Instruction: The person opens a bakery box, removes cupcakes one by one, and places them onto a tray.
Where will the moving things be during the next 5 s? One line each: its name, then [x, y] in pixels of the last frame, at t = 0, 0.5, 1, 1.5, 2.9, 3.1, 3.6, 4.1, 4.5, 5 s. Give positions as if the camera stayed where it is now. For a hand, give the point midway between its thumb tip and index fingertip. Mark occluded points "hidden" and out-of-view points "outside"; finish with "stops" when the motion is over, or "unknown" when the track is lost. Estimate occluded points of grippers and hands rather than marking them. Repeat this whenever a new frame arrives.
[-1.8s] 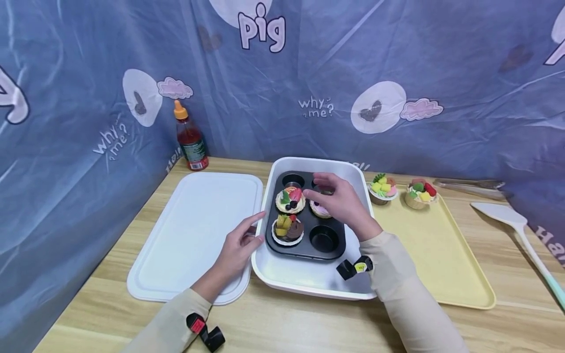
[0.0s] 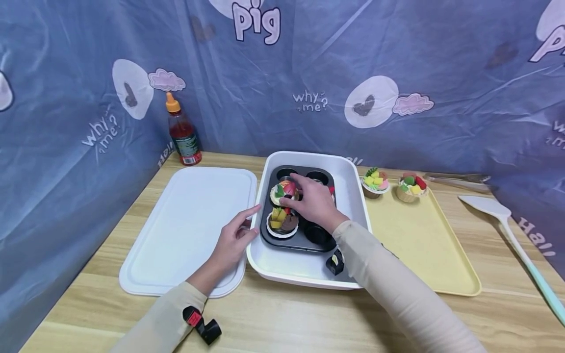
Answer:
cream cupcake with strawberries and dark berries: [284, 193] [284, 193] [284, 194] [284, 194] [289, 189] [292, 186] [301, 182] [308, 179] [322, 176] [365, 173]
right hand: [290, 188] [288, 190] [287, 190] [289, 191] [293, 186] [296, 183] [306, 178] [313, 177] [328, 173] [372, 169]

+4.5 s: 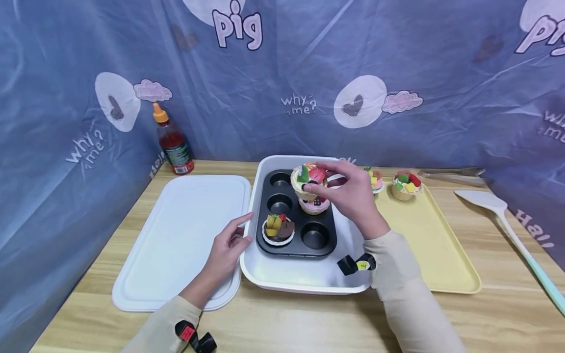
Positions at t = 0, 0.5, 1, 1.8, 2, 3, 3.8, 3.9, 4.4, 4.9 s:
cream cupcake with strawberries and dark berries: [308, 180] [351, 177] [383, 188] [381, 210] [380, 210] stops
right hand: [318, 176] [362, 170] [396, 180] [387, 206] [386, 207] [392, 193] [345, 176] [337, 176] [324, 178] [320, 189]

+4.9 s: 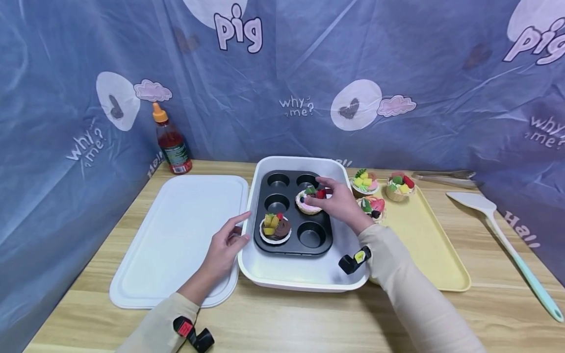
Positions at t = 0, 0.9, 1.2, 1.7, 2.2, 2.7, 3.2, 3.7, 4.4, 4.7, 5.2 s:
pink frosted fruit cupcake: [311, 201] [310, 201] [310, 201] [310, 201] [310, 201] [309, 200] [310, 198] [317, 195] [319, 193] [324, 193] [347, 188]
right hand: [317, 190] [315, 198] [315, 199] [314, 199] [314, 200] [314, 200] [314, 196] [322, 191] [328, 188] [331, 186] [355, 182]

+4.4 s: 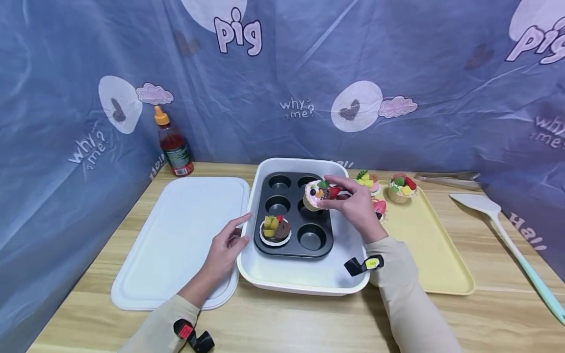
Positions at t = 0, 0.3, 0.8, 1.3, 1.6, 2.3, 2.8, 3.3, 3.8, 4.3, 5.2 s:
pink frosted fruit cupcake: [320, 195] [324, 194] [348, 190] [398, 189] [414, 195] [422, 213] [422, 217] [420, 218] [416, 219] stops
right hand: [328, 190] [332, 188] [355, 183] [406, 183] [423, 190] [427, 208] [426, 213] [424, 214] [429, 204] [421, 172] [338, 182]

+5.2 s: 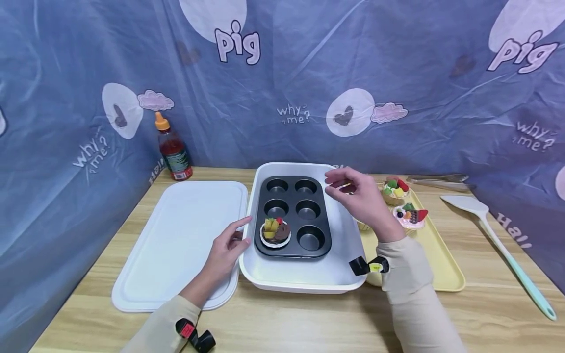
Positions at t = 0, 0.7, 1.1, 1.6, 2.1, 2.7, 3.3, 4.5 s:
right hand: [333, 183] [293, 205] [290, 207] [275, 218] [273, 225] [278, 225] [276, 227] [275, 234]

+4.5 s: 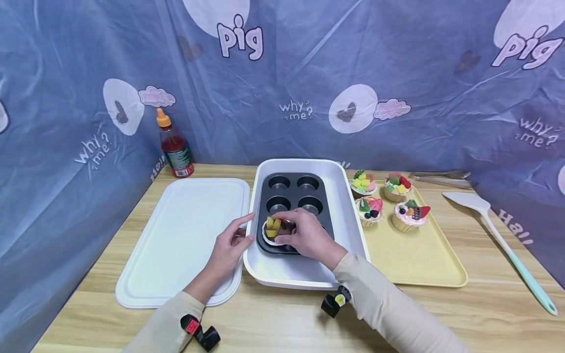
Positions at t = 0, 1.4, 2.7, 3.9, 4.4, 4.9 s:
chocolate cupcake with yellow fruit: [277, 230] [273, 231] [288, 215] [384, 217] [385, 227] [383, 241]
right hand: [278, 232] [274, 235] [292, 212] [393, 213] [393, 226] [386, 241]

